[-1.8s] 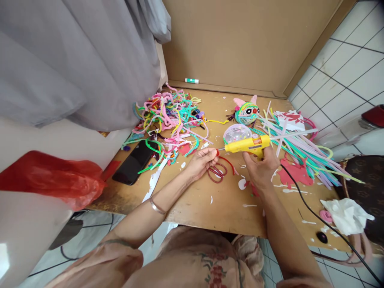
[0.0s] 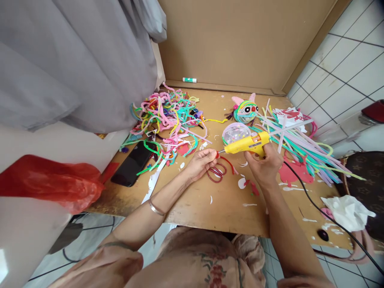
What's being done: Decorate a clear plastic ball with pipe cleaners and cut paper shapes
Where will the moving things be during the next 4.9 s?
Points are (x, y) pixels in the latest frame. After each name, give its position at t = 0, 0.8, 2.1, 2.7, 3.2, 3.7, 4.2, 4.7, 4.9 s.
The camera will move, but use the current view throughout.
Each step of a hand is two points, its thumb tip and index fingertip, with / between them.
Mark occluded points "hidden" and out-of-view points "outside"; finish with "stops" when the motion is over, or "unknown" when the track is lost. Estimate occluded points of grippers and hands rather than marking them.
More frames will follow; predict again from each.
yellow hot glue gun: (248, 143) (258, 139) (278, 151) stops
right hand: (249, 151)/(257, 156) (256, 148)/(268, 155) (224, 153)/(219, 152) (224, 157)/(219, 158) (215, 159)/(218, 159) (219, 157)/(220, 159) (217, 160)/(217, 159) stops

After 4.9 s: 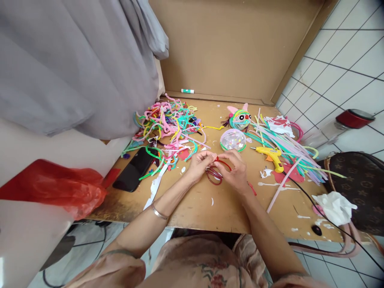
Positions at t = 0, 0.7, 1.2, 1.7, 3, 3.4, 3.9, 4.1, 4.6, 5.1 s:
small red pipe cleaner coil: (217, 158) (215, 158) (216, 157) (217, 158) (217, 157) (217, 157) (223, 152) (225, 146) (223, 148) (223, 150)
left hand: (218, 156)/(215, 161) (216, 154)/(212, 160) (217, 156)/(213, 160) (218, 156)/(214, 161) (216, 154)/(213, 162) (219, 155)/(214, 160) (226, 151)/(222, 155) (227, 145)/(224, 150) (225, 148)/(221, 151) (224, 151)/(221, 154)
right hand: (216, 162)/(216, 160) (223, 160)/(225, 166) (217, 161)/(215, 156) (217, 161)/(216, 161) (217, 160)/(217, 160) (217, 158)/(215, 158) (223, 154)/(223, 153) (225, 149)/(225, 148) (223, 150)/(222, 149) (222, 153)/(223, 151)

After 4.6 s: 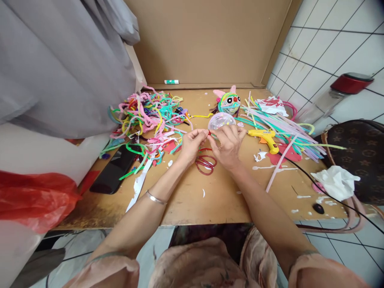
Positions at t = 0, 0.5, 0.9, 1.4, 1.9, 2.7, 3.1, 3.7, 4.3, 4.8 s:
left hand: (210, 131)/(207, 137) (210, 135)/(208, 140) (208, 135)/(207, 141) (207, 135)/(207, 141) (208, 137)/(207, 142) (207, 135)/(206, 142) (205, 133)/(205, 144) (208, 136)/(207, 143) (209, 136)/(204, 146) (210, 137)/(205, 146)
right hand: (209, 135)/(208, 134) (209, 138)/(210, 137) (208, 138)/(210, 137) (207, 139)/(209, 138) (207, 140)/(208, 140) (206, 141)/(208, 135) (206, 140)/(208, 137) (206, 141)/(208, 140) (210, 138)/(210, 140) (212, 137)/(212, 141)

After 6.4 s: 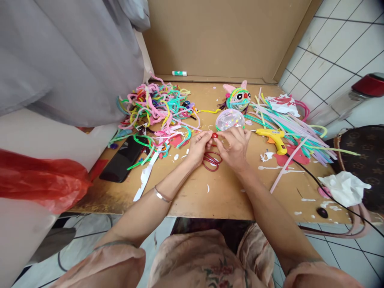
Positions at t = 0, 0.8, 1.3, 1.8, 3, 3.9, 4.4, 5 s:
right hand: (215, 137)/(216, 136) (214, 139)/(214, 141) (214, 139)/(214, 140) (216, 137)/(216, 134) (218, 134)/(219, 137) (216, 135)/(218, 137) (223, 132)/(221, 133) (220, 134)/(218, 137)

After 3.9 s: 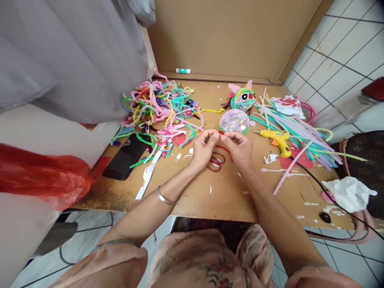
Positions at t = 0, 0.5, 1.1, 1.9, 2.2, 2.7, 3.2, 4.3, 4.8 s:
small red pipe cleaner coil: (221, 134) (218, 135) (221, 135) (221, 133) (222, 132) (222, 132) (221, 133) (221, 133) (215, 128)
left hand: (221, 133)/(219, 138) (218, 132)/(216, 140) (223, 134)/(218, 141) (222, 132)/(218, 140) (222, 134)/(220, 134) (223, 135)/(220, 133) (225, 137)/(219, 136) (225, 137)/(219, 136) (218, 129)/(214, 130)
right hand: (220, 136)/(222, 138) (227, 133)/(225, 134) (225, 135)/(222, 138) (225, 135)/(223, 136) (225, 135)/(224, 137) (222, 135)/(224, 137) (223, 135)/(224, 138) stops

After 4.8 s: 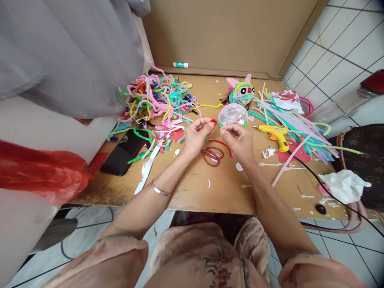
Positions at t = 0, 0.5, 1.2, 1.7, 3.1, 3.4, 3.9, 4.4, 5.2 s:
small red pipe cleaner coil: (214, 122) (208, 118) (213, 121) (220, 141) (216, 150) stops
red-handled scissors: (211, 154) (210, 150) (201, 174) stops
white paper oval: hidden hidden (212, 156) (218, 151) stops
left hand: (216, 123)/(212, 125) (211, 118)/(207, 121) (216, 122)/(212, 124) (221, 143)/(218, 142) (215, 151)/(215, 149) (217, 151)/(217, 151) (211, 147)/(216, 147) (211, 150)/(212, 152) (204, 146)/(209, 145)
right hand: (220, 132)/(219, 135) (210, 153)/(210, 153) (219, 163)/(212, 161) (230, 143)/(224, 141) (221, 152)/(220, 154) (221, 152)/(219, 154) (227, 150)/(223, 150) (227, 149)/(222, 151) (221, 148)/(216, 148)

